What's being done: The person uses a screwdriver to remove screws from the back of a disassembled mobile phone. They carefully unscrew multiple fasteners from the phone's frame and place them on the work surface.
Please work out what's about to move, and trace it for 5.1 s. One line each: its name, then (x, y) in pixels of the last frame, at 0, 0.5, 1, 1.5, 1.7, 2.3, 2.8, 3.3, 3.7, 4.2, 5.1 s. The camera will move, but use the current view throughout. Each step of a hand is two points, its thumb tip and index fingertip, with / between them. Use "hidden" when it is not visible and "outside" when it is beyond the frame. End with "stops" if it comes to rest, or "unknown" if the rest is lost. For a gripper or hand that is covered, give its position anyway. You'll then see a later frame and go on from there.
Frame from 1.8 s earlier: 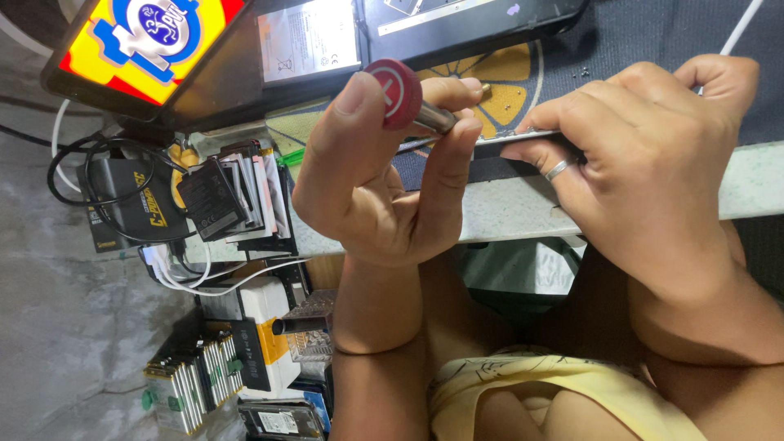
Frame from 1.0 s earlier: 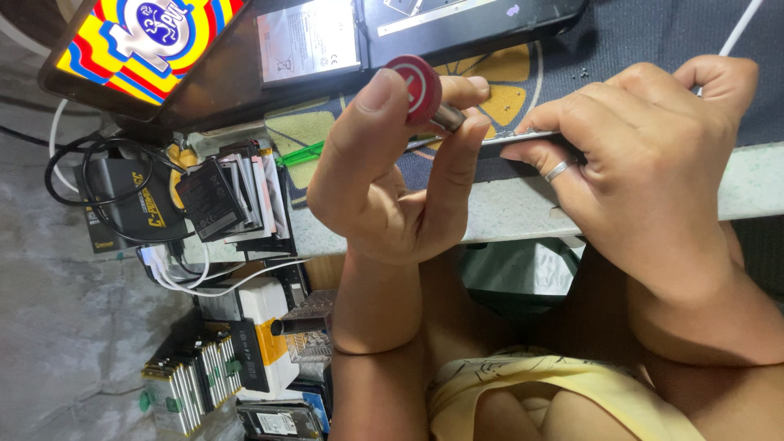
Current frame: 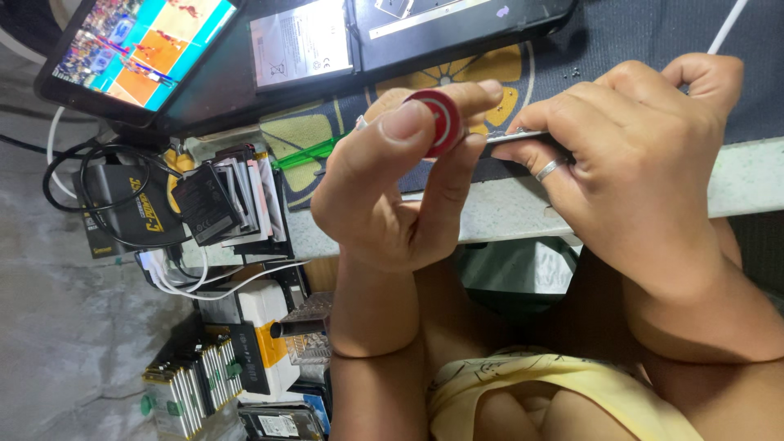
silver screwdriver with red cap: (443, 126) (437, 117) (413, 110) (400, 115) (408, 120) (418, 125) (421, 126) (417, 134) (429, 142) (428, 138) (422, 132)
disassembled mobile phone: (517, 137) (516, 136) (514, 136) (524, 135) (529, 133) (539, 139) (541, 136) (548, 129) (557, 128) (557, 127) (550, 127)
left hand: (521, 146)/(456, 106) (489, 132)/(395, 87) (462, 129)/(341, 86) (474, 126)/(301, 101) (481, 132)/(305, 111) (492, 137)/(326, 103) (494, 133)/(326, 110) (494, 137)/(306, 130) (505, 137)/(339, 147) (508, 138)/(335, 139) (497, 130)/(315, 129)
right hand: (534, 154)/(550, 143) (535, 152)/(548, 142) (534, 156)/(550, 141) (500, 158)/(531, 118) (505, 154)/(527, 128) (516, 149)/(531, 138) (503, 148)/(530, 126) (519, 135)/(542, 134) (520, 134)/(545, 135) (519, 135)/(542, 134) (511, 141)/(543, 133)

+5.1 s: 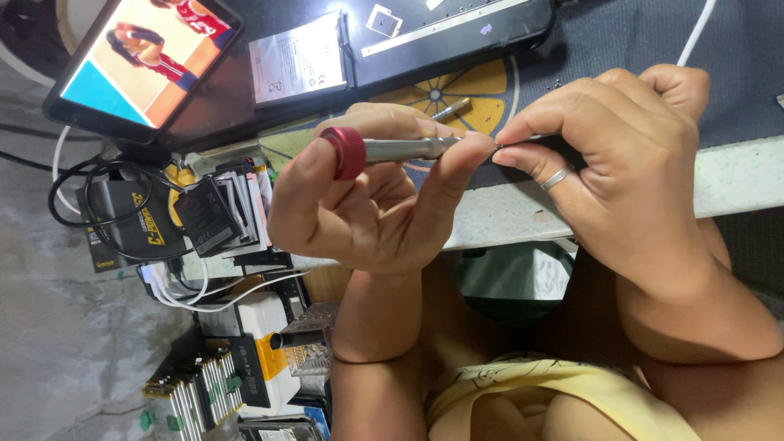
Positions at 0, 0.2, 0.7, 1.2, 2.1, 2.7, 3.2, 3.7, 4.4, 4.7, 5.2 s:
silver screwdriver with red cap: (407, 149) (357, 111) (370, 114) (374, 114) (402, 162) (402, 161) (402, 156) (405, 160) (408, 162) (414, 170) (395, 184)
left hand: (477, 145)/(309, 150) (418, 104)/(275, 103) (424, 108)/(293, 103) (429, 108)/(303, 106) (473, 145)/(313, 172) (474, 150)/(317, 170) (468, 151)/(312, 161) (476, 146)/(322, 166) (479, 150)/(321, 174) (468, 167)/(324, 179) (445, 180)/(305, 212)
right hand: (495, 153)/(523, 146) (496, 152)/(523, 142) (498, 152)/(520, 146) (501, 148)/(522, 147) (501, 150)/(525, 146) (502, 151)/(521, 147) (499, 148)/(525, 146) (502, 151)/(524, 145) (504, 151)/(526, 145) (500, 151)/(528, 148) (503, 137)/(528, 144)

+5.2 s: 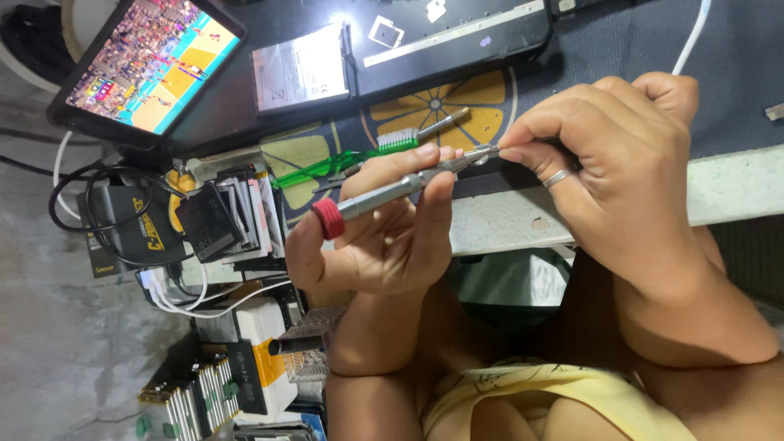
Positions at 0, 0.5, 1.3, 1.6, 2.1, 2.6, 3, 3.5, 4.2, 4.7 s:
silver screwdriver with red cap: (398, 189) (407, 187) (404, 181) (406, 179) (408, 178) (408, 181) (411, 184) (409, 176) (398, 154) (400, 151)
left hand: (446, 185)/(311, 215) (457, 180)/(330, 208) (453, 175)/(327, 200) (457, 171)/(331, 196) (460, 172)/(335, 197) (461, 171)/(336, 198) (462, 175)/(332, 206) (457, 171)/(326, 189) (438, 157)/(312, 153) (437, 160)/(317, 158)

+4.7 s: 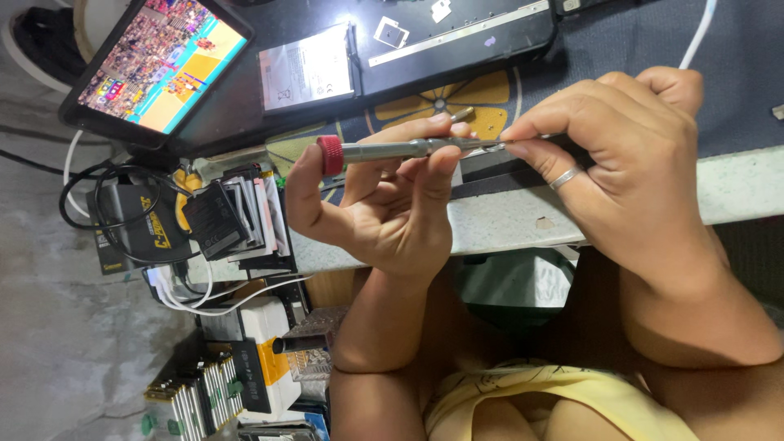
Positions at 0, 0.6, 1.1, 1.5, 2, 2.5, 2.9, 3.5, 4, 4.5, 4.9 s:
silver screwdriver with red cap: (407, 149) (407, 151) (412, 162) (415, 162) (429, 233) (411, 143) (427, 141) (433, 138) (441, 137) stops
disassembled mobile phone: (541, 137) (544, 135) (544, 136) (545, 137) (532, 135) (539, 119) stops
left hand: (443, 158)/(325, 155) (444, 158)/(318, 156) (453, 167)/(324, 172) (456, 170)/(328, 172) (486, 207)/(419, 184) (460, 139)/(316, 157) (473, 141)/(335, 158) (478, 138)/(348, 151) (481, 139)/(363, 151) (482, 138)/(371, 146) (482, 138)/(369, 145)
right hand: (512, 142)/(526, 144) (513, 138)/(530, 144) (517, 139)/(530, 144) (519, 142)/(530, 144) (513, 139)/(531, 143) (512, 119)/(532, 126) (508, 117)/(530, 122) (504, 122)/(529, 125) stops

